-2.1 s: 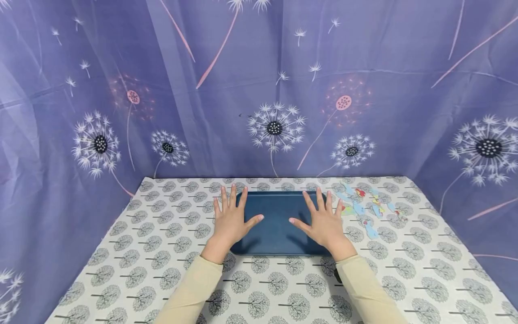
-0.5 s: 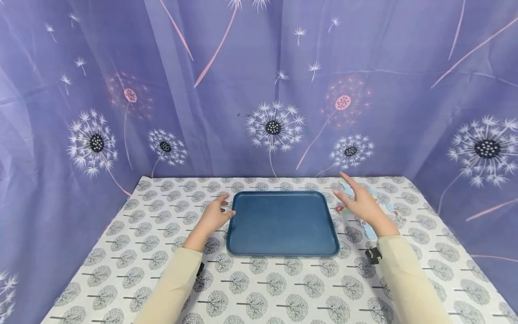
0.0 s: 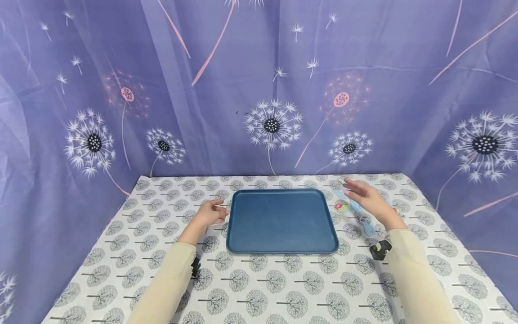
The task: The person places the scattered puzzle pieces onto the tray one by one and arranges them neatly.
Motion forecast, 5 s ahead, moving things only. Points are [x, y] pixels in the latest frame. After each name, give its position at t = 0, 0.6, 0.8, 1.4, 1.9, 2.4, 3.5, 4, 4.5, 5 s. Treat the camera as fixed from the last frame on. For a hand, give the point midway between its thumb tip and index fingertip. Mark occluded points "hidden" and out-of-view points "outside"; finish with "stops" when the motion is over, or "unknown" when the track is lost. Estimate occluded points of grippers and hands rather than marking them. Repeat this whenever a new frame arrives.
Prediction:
green and red puzzle piece: [342, 207] [342, 207] [342, 207] [342, 207] [343, 204] [338, 198] [296, 188] [272, 190] [251, 195] [243, 200]
right hand: [348, 185] [349, 198] [349, 201] [345, 207] [346, 204] [342, 196] [302, 185] [278, 188] [256, 192] [247, 197]

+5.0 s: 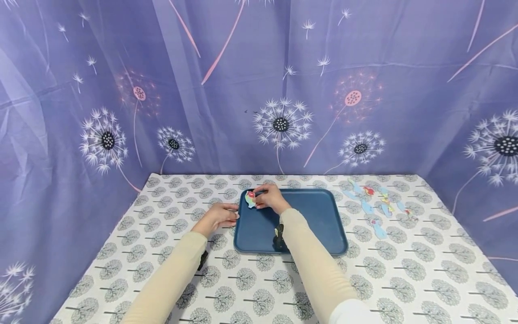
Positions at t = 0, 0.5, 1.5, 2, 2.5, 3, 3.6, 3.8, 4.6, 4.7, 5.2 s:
right hand: [255, 196] [255, 198] [264, 189] [288, 177] [327, 175] [365, 188] [374, 203] stops

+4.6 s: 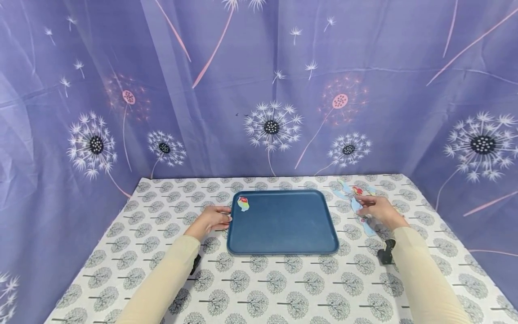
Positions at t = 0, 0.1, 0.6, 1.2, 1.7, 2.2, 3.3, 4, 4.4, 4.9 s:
wide light blue puzzle piece: [356, 205] [356, 205] [355, 203] [338, 191] [316, 186] [296, 185] [261, 194] [254, 200] stops
right hand: [358, 204] [358, 204] [359, 202] [345, 189] [323, 183] [302, 183] [266, 192] [258, 199] [260, 202] [263, 196]

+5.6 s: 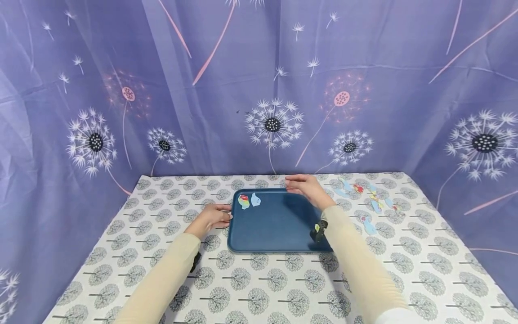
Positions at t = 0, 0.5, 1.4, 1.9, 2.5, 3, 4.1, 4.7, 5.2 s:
light blue puzzle piece with pink mark: [368, 226] [368, 226] [368, 226] [368, 226] [368, 225] [367, 222] [321, 197] [295, 193] [279, 193]
right hand: [289, 181] [318, 182] [368, 203] [375, 216] [371, 223] [370, 217] [328, 193] [302, 188] [284, 187]

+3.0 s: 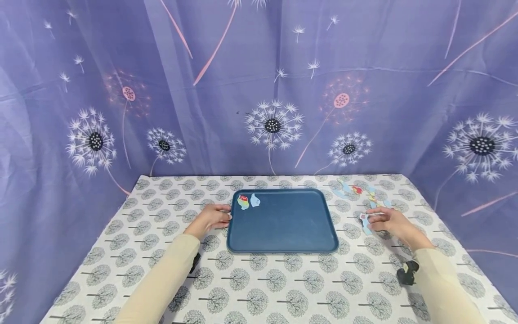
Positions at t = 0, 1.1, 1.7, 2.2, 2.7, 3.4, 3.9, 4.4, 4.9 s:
light blue puzzle piece with pink mark: [366, 223] [320, 198] [295, 194] [278, 193] [266, 198] stops
right hand: [369, 218] [327, 194] [301, 189] [284, 188] [272, 194] [270, 198] [271, 196] [285, 182] [324, 176]

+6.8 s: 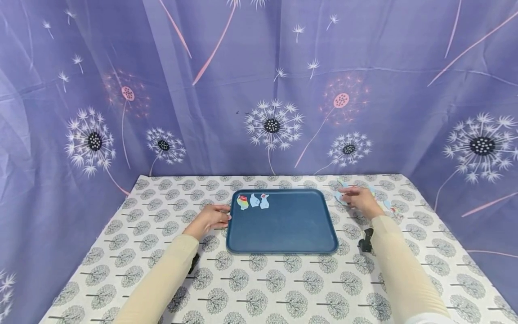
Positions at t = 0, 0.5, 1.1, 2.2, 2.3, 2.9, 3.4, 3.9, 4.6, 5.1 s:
narrow light blue puzzle piece: [339, 196] [333, 189] [309, 184] [276, 198] stops
right hand: [343, 195] [337, 186] [313, 179] [280, 194] [280, 194] [277, 196] [278, 197] [288, 187] [330, 183] [364, 188]

